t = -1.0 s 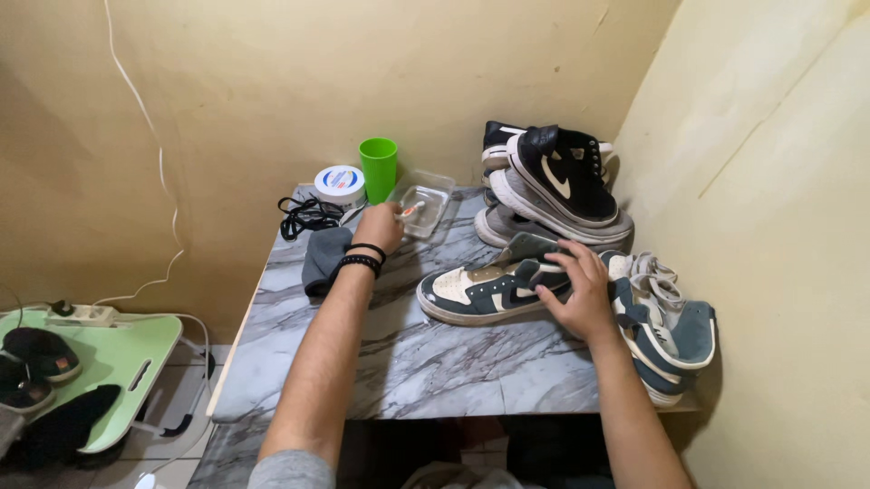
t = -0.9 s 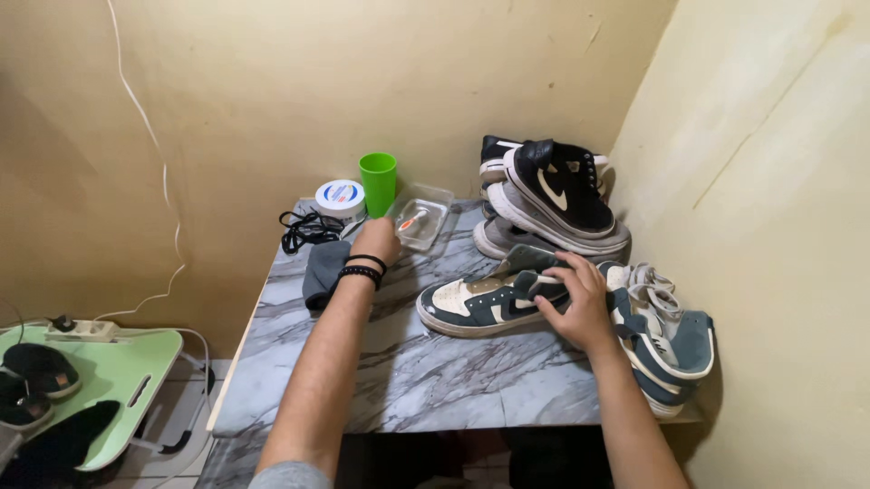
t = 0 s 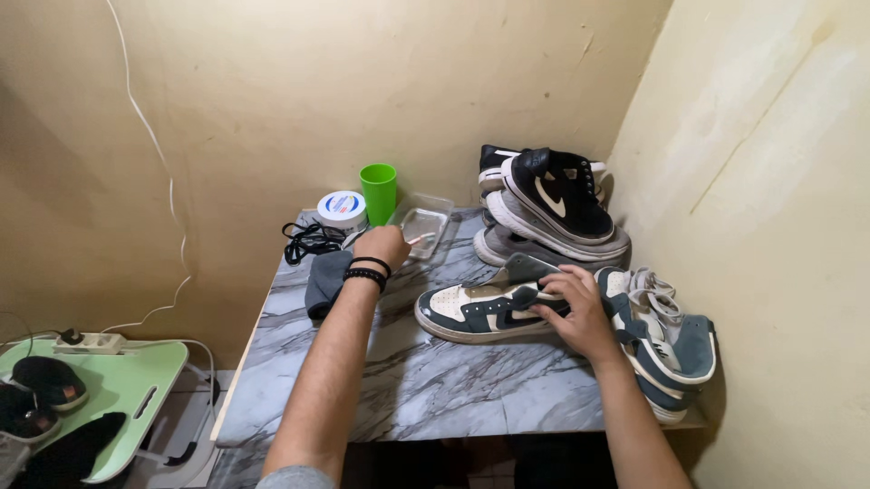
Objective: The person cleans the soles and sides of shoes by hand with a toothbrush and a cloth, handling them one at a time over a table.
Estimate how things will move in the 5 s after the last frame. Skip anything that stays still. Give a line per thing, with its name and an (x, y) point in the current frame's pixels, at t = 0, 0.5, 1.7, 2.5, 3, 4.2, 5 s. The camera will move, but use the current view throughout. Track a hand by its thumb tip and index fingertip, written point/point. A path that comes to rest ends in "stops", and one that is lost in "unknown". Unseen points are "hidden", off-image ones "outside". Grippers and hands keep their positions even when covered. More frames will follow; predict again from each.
orange and white toothbrush: (412, 242) (398, 247) (404, 270) (412, 273) (418, 277) (405, 270) (422, 276)
left hand: (405, 245)/(398, 246) (381, 257)/(385, 259) (385, 286)/(387, 279) (396, 287)/(397, 283) (401, 292)/(403, 286) (391, 288)/(390, 282) (404, 290)/(401, 285)
right hand: (531, 306)/(542, 294) (533, 293)/(545, 281) (535, 290)/(535, 279) (541, 285)/(537, 275) stops

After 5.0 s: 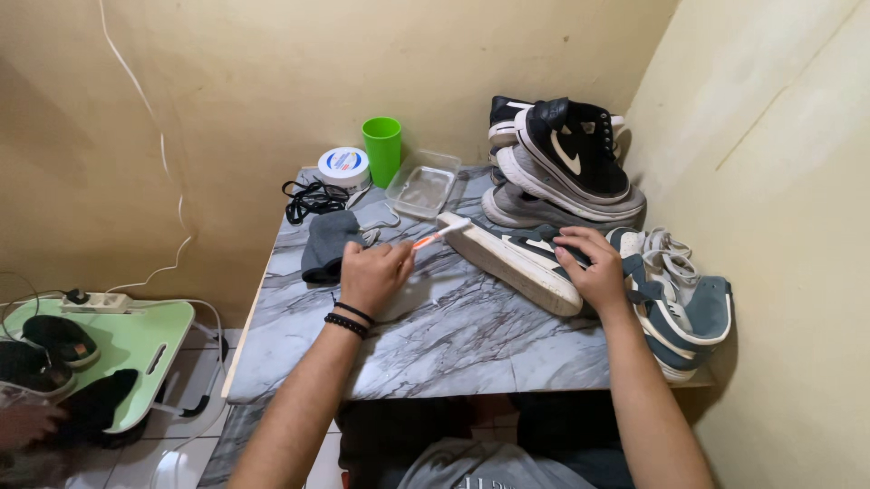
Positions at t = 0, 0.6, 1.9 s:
orange and white toothbrush: (431, 238) (420, 231) (456, 252)
left hand: (413, 253)/(409, 248) (400, 245)/(399, 243) (430, 257)/(426, 253)

